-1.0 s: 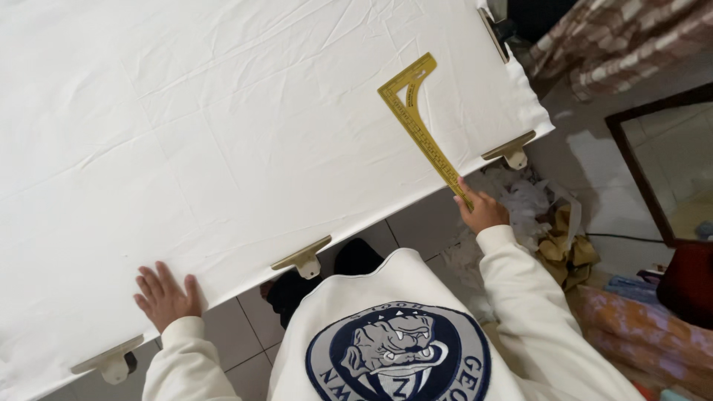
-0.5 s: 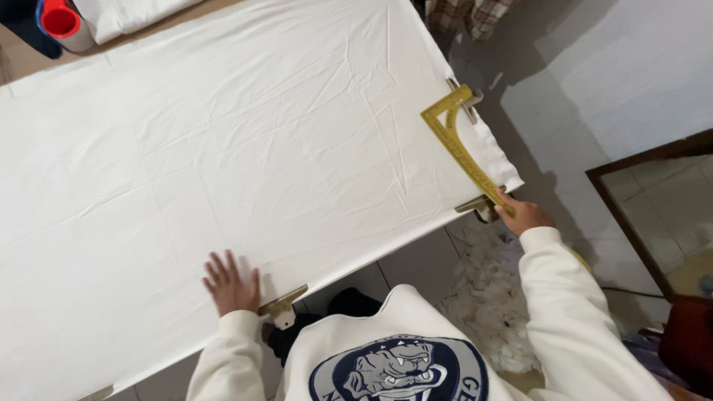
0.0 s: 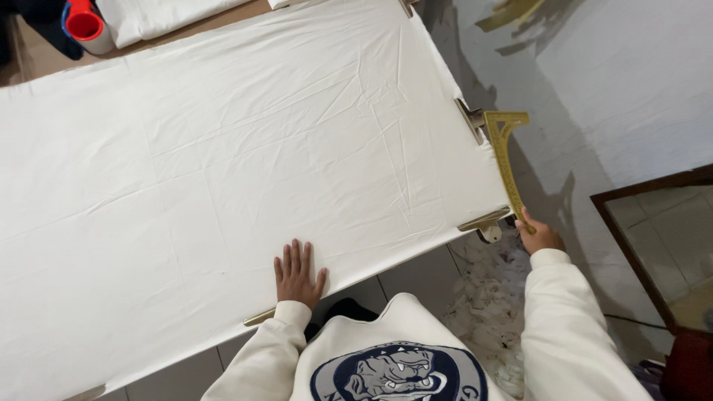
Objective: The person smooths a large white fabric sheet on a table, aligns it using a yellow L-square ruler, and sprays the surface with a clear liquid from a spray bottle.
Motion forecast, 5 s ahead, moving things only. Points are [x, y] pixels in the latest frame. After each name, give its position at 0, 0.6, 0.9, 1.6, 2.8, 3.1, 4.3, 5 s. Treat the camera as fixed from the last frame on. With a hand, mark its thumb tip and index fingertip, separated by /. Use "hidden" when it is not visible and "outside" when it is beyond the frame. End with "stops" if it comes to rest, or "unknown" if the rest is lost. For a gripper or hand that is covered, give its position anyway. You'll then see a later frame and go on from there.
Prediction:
yellow L-square ruler: [505, 165] [575, 207] [426, 251] outside [196, 191] [248, 245] outside outside
loose white thread: hidden [543, 215] hidden hidden outside outside outside outside
left hand: [325, 269]/[308, 243] [325, 274]/[322, 264] [237, 286]/[239, 282] outside/[27, 397] outside outside outside outside
right hand: [514, 222]/[521, 211] [547, 188]/[558, 185] [494, 175]/[496, 183] outside [224, 271]/[250, 229] [222, 277]/[253, 255] outside outside

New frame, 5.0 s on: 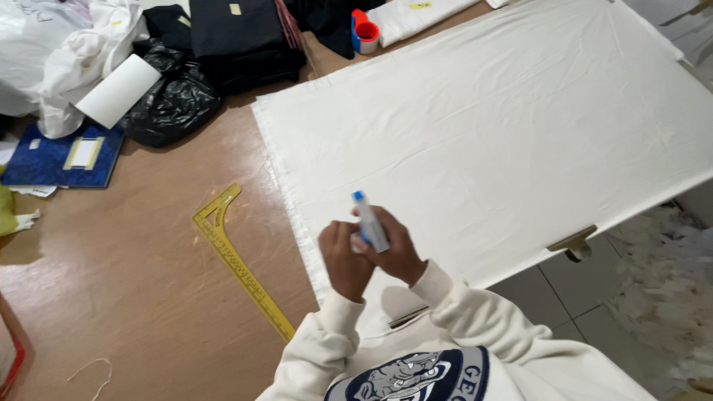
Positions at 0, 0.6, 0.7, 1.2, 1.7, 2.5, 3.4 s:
clear spray bottle with blue nozzle: [369, 228] [657, 176] [673, 172] [685, 168] outside outside [672, 80]
left hand: [367, 241]/[360, 234] [436, 249]/[411, 232] [420, 258]/[391, 254] [409, 276]/[380, 281] [395, 256]/[370, 266] [501, 211]/[479, 218] [499, 214]/[481, 218]
right hand: [358, 241]/[362, 209] [663, 134]/[669, 131] [679, 131]/[684, 130] [692, 126]/[696, 140] [712, 89]/outside [704, 52]/[696, 48] [650, 61]/[655, 61]

